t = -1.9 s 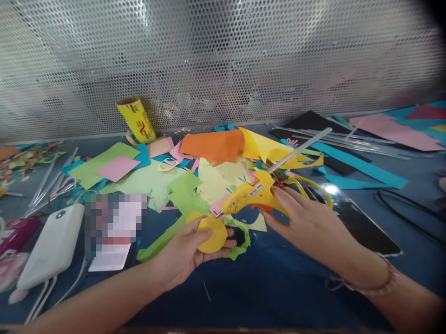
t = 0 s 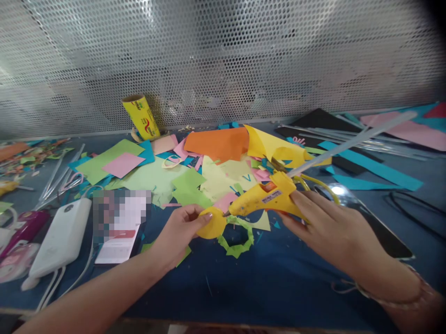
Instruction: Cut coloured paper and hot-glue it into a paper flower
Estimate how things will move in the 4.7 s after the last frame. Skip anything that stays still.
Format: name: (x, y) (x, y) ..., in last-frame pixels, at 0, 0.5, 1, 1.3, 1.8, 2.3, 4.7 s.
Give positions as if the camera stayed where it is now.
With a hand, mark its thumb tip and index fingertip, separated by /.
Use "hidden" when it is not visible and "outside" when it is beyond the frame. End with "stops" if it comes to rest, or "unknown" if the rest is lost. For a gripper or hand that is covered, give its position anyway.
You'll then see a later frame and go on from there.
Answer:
yellow hot glue gun: (270, 196) (277, 198) (277, 203) (274, 206) (270, 214) (268, 212) (266, 224)
large yellow paper circle: (211, 224) (211, 218) (211, 218) (210, 217) (211, 213) (209, 210) (203, 210)
left hand: (215, 213)/(209, 220) (213, 210)/(213, 211) (213, 209)/(205, 214) (212, 209)/(203, 212) (212, 207)/(201, 211) (211, 208)/(199, 203) (212, 210)/(203, 200)
right hand: (285, 209)/(283, 197) (289, 210)/(291, 206) (287, 213)/(290, 202) (287, 215)/(285, 207) (285, 222)/(284, 216) (286, 221)/(284, 218) (296, 228)/(280, 215)

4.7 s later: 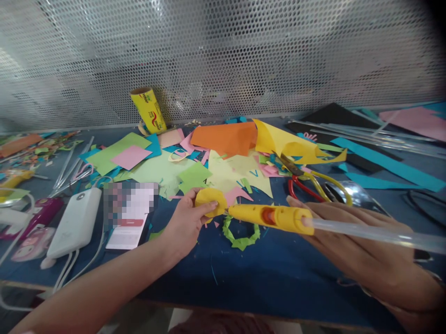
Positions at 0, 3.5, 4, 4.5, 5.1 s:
yellow hot glue gun: (277, 217) (279, 218) hidden hidden (402, 197)
large yellow paper circle: (211, 202) (213, 198) (203, 190) (220, 202) (236, 222)
left hand: (221, 202)/(211, 193) (218, 195)/(212, 189) (208, 190)/(203, 184) (220, 205)/(227, 204) (234, 222)/(244, 229)
right hand: (309, 223)/(293, 208) (314, 236)/(300, 215) unknown

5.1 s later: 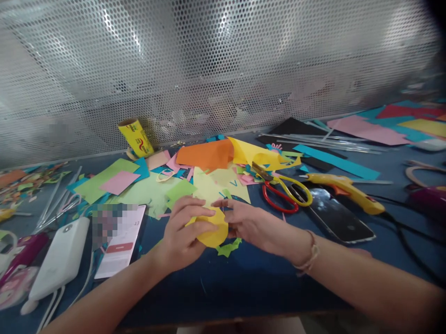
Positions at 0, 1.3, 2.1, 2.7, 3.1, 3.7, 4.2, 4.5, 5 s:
large yellow paper circle: (212, 227) (220, 240) (227, 228) (225, 234) (228, 235) (227, 233) (226, 234) stops
left hand: (210, 228)/(217, 232) (217, 238)/(223, 243) (176, 217)/(189, 194) (213, 252)/(220, 224) (215, 258)/(224, 230) (217, 259)/(225, 231) (218, 259)/(223, 231) (216, 262)/(219, 230) (218, 287)/(230, 243)
right hand: (223, 218)/(214, 206) (231, 218)/(229, 223) (240, 213)/(239, 220) (235, 216)/(233, 223) (235, 215)/(235, 224) (232, 216)/(231, 226) (242, 237)/(232, 238) (238, 261)/(220, 235) (236, 239)/(218, 224)

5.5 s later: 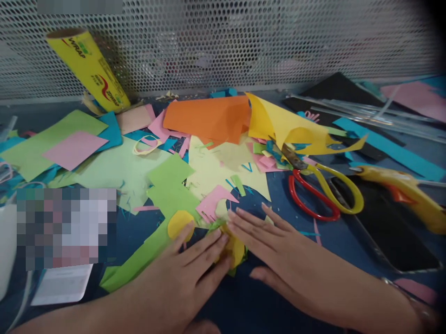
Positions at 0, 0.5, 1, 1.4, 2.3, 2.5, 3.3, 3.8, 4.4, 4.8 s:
large yellow paper circle: (232, 247) (227, 249) (228, 248) (227, 251) (213, 235) (206, 217) (200, 226) (200, 226) (185, 234) (180, 238)
green jagged paper ring: (230, 248) (230, 248) (230, 248) (230, 248) (212, 220) (206, 208) (200, 220) (200, 219) (188, 225) (183, 227)
left hand: (217, 326)/(237, 264) (218, 322)/(228, 240) (214, 287)/(224, 231) (216, 289)/(224, 227) (197, 227)/(199, 223) (195, 212)/(195, 214) (191, 214)/(195, 207) (189, 218)/(193, 214) (189, 222)/(182, 212) (191, 234)/(181, 202)
right hand: (256, 266)/(227, 235) (257, 285)/(227, 254) (247, 261)/(225, 234) (244, 273)/(224, 243) (219, 233)/(228, 218) (209, 217)/(224, 211) (215, 227)/(218, 224) (215, 227)/(221, 228) (277, 187)/(279, 172) unknown

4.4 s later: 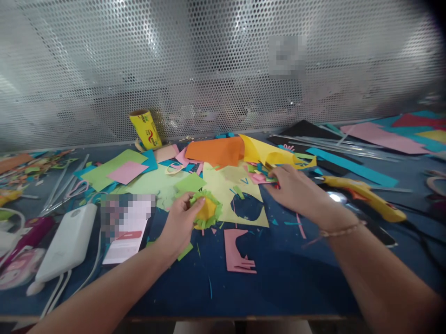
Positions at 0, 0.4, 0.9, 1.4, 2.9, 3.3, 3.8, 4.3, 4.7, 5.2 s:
green jagged paper ring: (206, 210) (202, 212) (203, 214) (202, 213) (204, 213) (202, 213) (206, 212) (206, 210) (210, 206) (209, 201)
red and yellow scissors: (291, 186) (290, 185) (288, 185) (263, 196) (247, 218) (246, 208) (275, 206) (291, 293) stops
yellow paper sheet with cutouts: (268, 152) (268, 152) (263, 159) (248, 164) (228, 195) stops

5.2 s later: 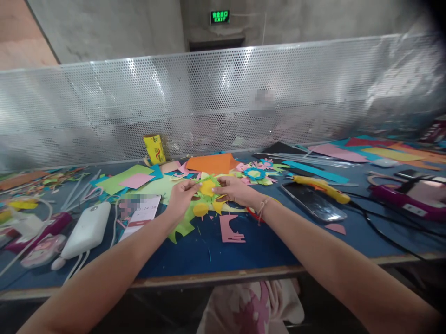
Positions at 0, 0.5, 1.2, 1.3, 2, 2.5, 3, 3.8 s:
large yellow paper circle: (208, 187) (209, 184) (217, 194) (218, 193) (213, 189) (210, 186) (201, 188) (203, 191)
green jagged paper ring: (208, 188) (209, 185) (217, 195) (218, 194) (213, 190) (210, 186) (202, 189) (203, 191)
left hand: (203, 183)/(201, 186) (207, 188)/(202, 191) (216, 197)/(211, 190) (216, 196)/(213, 191) (209, 188)/(207, 187) (205, 183)/(206, 186) (193, 178)/(193, 188) (199, 179)/(200, 185)
right hand: (211, 190)/(213, 187) (213, 190)/(215, 187) (213, 180)/(219, 185) (214, 179)/(219, 185) (213, 179)/(218, 183) (212, 180)/(216, 185) (205, 193)/(209, 188) (210, 197)/(209, 190)

